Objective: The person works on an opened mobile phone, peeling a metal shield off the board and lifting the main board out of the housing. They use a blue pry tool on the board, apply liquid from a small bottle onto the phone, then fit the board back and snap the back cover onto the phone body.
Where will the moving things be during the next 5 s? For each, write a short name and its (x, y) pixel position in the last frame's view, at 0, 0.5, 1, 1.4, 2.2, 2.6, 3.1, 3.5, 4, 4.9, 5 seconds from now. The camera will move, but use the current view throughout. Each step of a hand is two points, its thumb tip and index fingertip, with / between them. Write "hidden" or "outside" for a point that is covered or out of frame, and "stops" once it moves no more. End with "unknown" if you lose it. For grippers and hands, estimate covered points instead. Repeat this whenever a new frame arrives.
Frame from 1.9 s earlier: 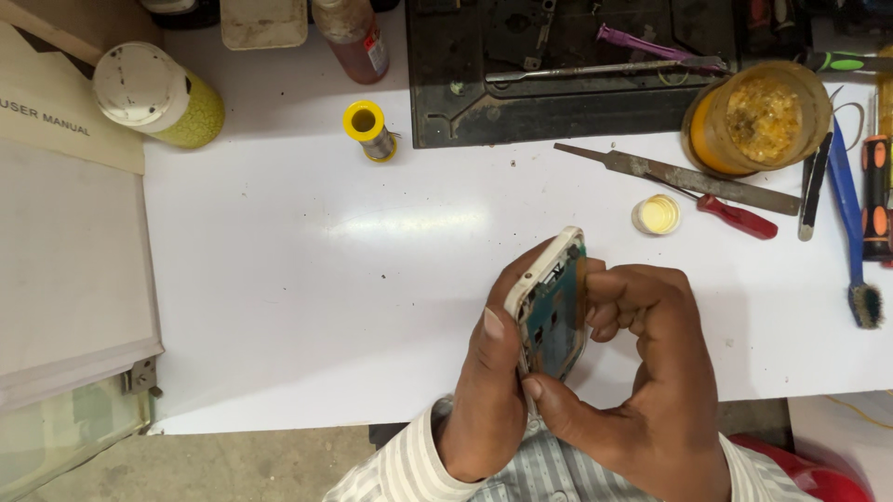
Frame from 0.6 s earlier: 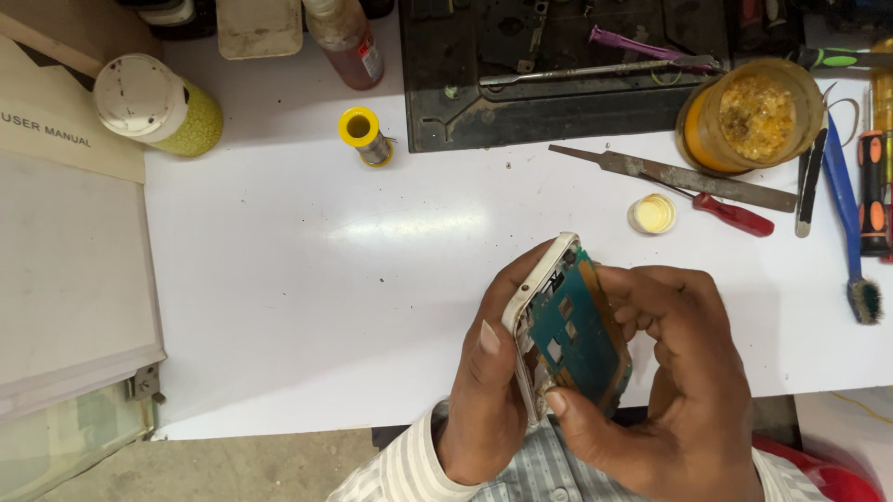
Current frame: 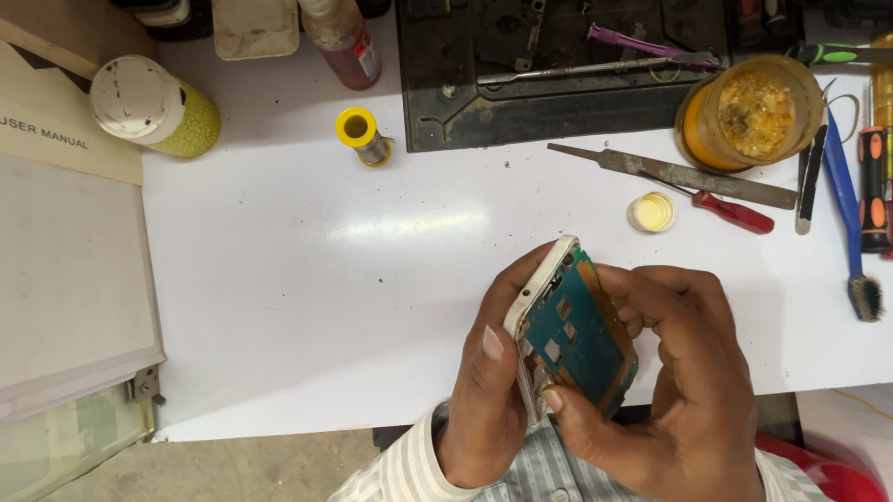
opened white phone with teal circuit board: (565, 332) (562, 334) (547, 321) (540, 304) (534, 314) (553, 287) (553, 299) (558, 315) (559, 321) (581, 366) (581, 367)
left hand: (483, 320)/(557, 256) (484, 325)/(553, 260) (474, 317)/(545, 254) (517, 313)/(564, 266) (507, 294)/(546, 261) (548, 340)/(559, 303) (533, 334)/(542, 310) (504, 321)/(521, 288) (503, 314)/(521, 303) (569, 349)/(560, 321) (567, 351)/(559, 324)
right hand: (556, 391)/(613, 276) (548, 393)/(605, 278) (524, 383)/(584, 275) (516, 367)/(583, 257) (602, 339)/(581, 317) (633, 313)/(603, 288) (614, 334)/(597, 306) (623, 351)/(606, 329) (618, 361)/(604, 335) (601, 356)/(596, 337) (599, 356)/(595, 338)

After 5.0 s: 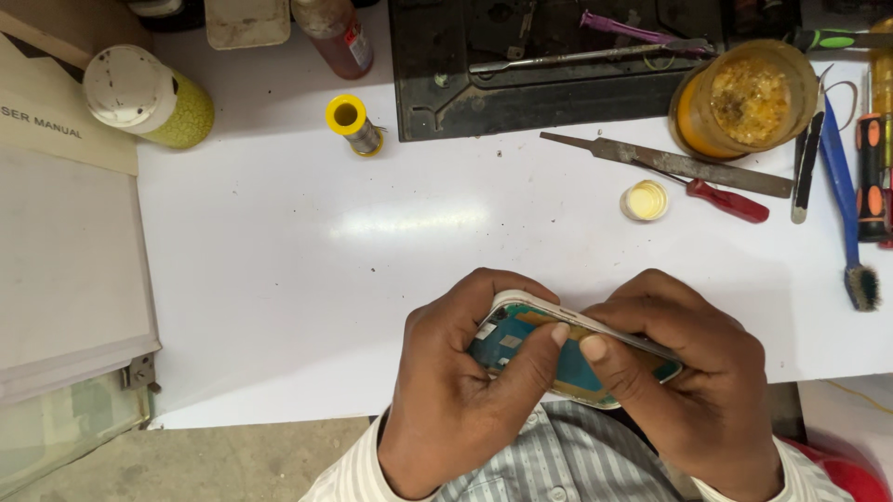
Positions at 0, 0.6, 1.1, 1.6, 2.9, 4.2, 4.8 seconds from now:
opened white phone with teal circuit board: (571, 353) (571, 343) (565, 346) (559, 337) (545, 295) (586, 371) (558, 328)
left hand: (555, 335)/(548, 309) (552, 326)/(540, 299) (553, 331)/(542, 312) (503, 301)/(515, 284) (463, 290)/(476, 289) (566, 319)/(560, 303) (510, 281)/(503, 271)
right hand: (590, 342)/(587, 324) (579, 329)/(570, 299) (572, 337)/(573, 316) (603, 318)/(590, 307) (625, 273)/(614, 257) (610, 318)/(585, 309) (597, 297)/(579, 279)

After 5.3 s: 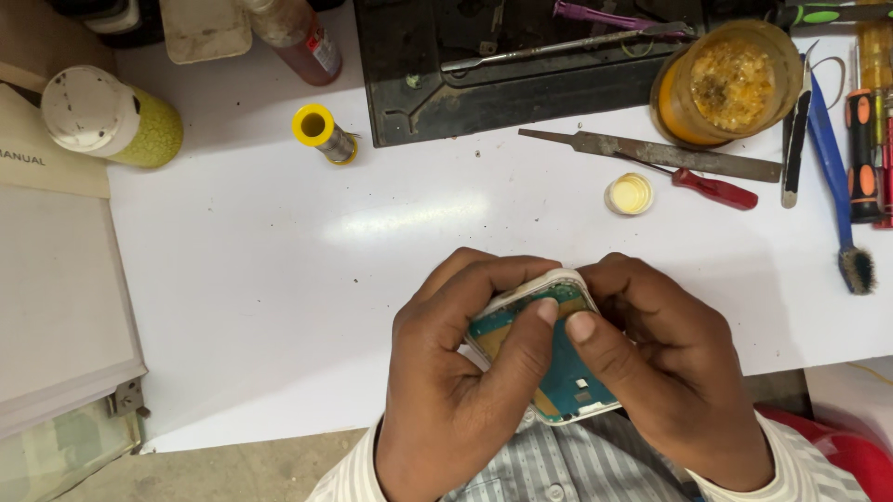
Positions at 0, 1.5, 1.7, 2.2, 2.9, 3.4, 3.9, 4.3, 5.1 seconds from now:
opened white phone with teal circuit board: (551, 349) (553, 344) (552, 343) (531, 334) (552, 338) (547, 349) (550, 363) (557, 342) (565, 352)
left hand: (548, 309)/(552, 276) (546, 324)/(493, 295) (544, 323)/(493, 301) (502, 298)/(461, 278) (533, 329)/(529, 303) (528, 339)/(517, 332) (531, 339)/(529, 321) (544, 339)/(544, 314) (546, 358)/(534, 353)
right hand: (583, 324)/(566, 317) (577, 332)/(568, 320) (572, 328)/(572, 317) (598, 319)/(581, 286) (583, 316)/(574, 299) (575, 323)/(570, 317) (622, 316)/(577, 282) (582, 316)/(574, 303) (578, 331)/(581, 323)

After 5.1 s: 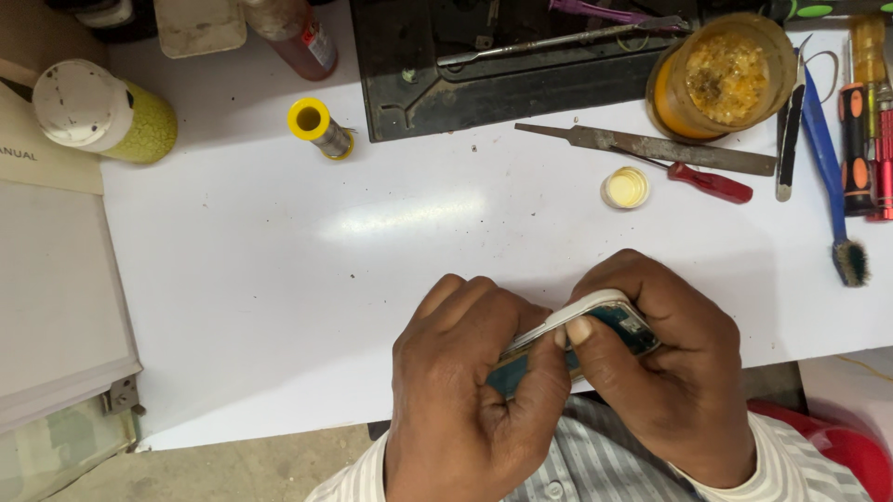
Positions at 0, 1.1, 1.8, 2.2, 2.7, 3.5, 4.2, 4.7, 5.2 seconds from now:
opened white phone with teal circuit board: (565, 344) (578, 349) (525, 332) (405, 253) (469, 247) (508, 254) (470, 268) stops
blue toothbrush: (830, 179) (830, 179) (830, 179) (830, 179) (830, 179) (830, 179) (830, 179) (830, 179) (814, 230)
left hand: (546, 350)/(534, 345) (555, 311)/(544, 311) (481, 299)/(485, 273) (359, 281)/(308, 208) (417, 282)/(383, 204) (413, 263)/(402, 209) (416, 275)/(394, 209) (433, 319)/(386, 212) (439, 322)/(420, 186)
right hand: (578, 324)/(581, 316) (600, 301)/(587, 257) (584, 301)/(566, 241) (539, 323)/(550, 244) (515, 323)/(551, 214) (623, 242)/(533, 278) (511, 342)/(532, 252) (816, 243)/(880, 218) (805, 245)/(815, 243)

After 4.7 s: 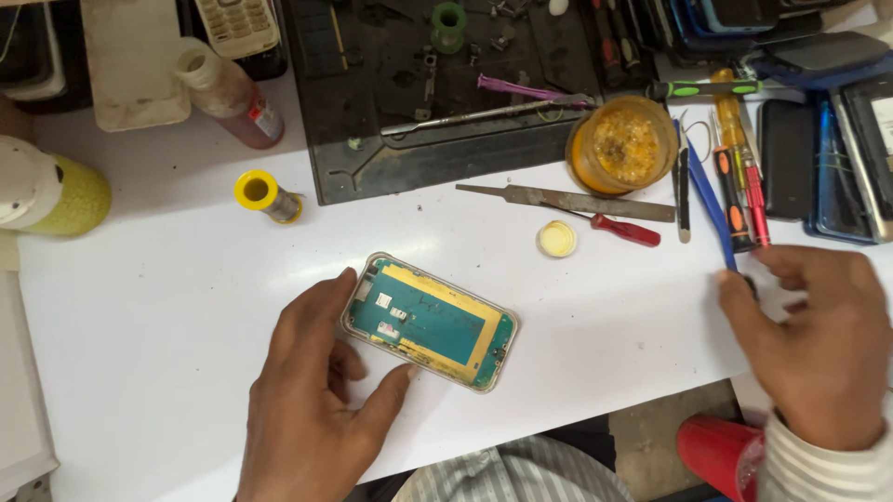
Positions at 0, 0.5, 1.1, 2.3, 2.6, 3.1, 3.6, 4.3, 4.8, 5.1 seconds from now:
opened white phone with teal circuit board: (430, 322) (437, 325) (444, 308) (440, 316) (436, 314) (437, 311) (441, 310) (446, 308) (445, 316) (456, 332)
blue toothbrush: (713, 212) (714, 261) (716, 327) (552, 330) (460, 336) (502, 266) (489, 279) (597, 334) (600, 276) (612, 288)
left hand: (401, 378)/(348, 275) (408, 382)/(384, 252) (403, 384)/(355, 273) (404, 387)/(341, 281) (404, 387)/(337, 278) (402, 380)/(336, 276) (407, 384)/(334, 273) (407, 377)/(338, 276) (410, 386)/(352, 294) (424, 392)/(384, 306)
right hand: (725, 278)/(768, 256) (717, 282)/(724, 278) (654, 310)/(654, 285) (565, 340)/(549, 314) (487, 342)/(464, 324) (524, 272)/(512, 257) (511, 283)/(498, 270) (615, 350)/(614, 324) (578, 296)/(590, 254) (457, 315)/(451, 269)

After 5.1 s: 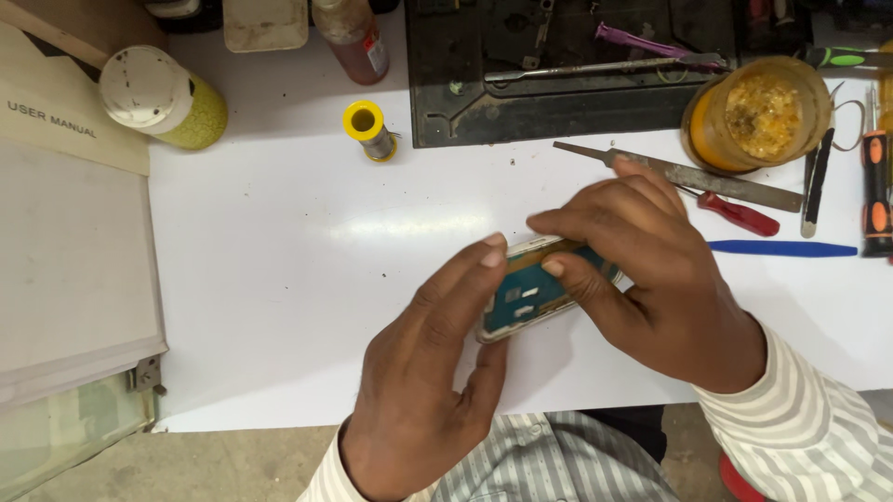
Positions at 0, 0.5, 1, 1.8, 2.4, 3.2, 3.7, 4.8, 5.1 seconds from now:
opened white phone with teal circuit board: (548, 283) (547, 309) (561, 328) (571, 330) (566, 345) (564, 318) (558, 323) (542, 322) (525, 300)
left hand: (505, 337)/(490, 241) (501, 286)/(513, 279) (519, 308)/(531, 304) (516, 296)/(526, 295) (521, 308)/(529, 301) (530, 303)/(527, 289) (530, 301)/(525, 287) (482, 294)/(496, 249) (446, 272)/(459, 226)
right hand: (549, 268)/(549, 222) (533, 294)/(532, 271) (546, 308)/(559, 302) (571, 316)/(565, 290) (569, 330)/(565, 308) (551, 302)/(539, 277) (549, 306)/(539, 279) (566, 294)/(543, 270) (580, 311)/(564, 283)

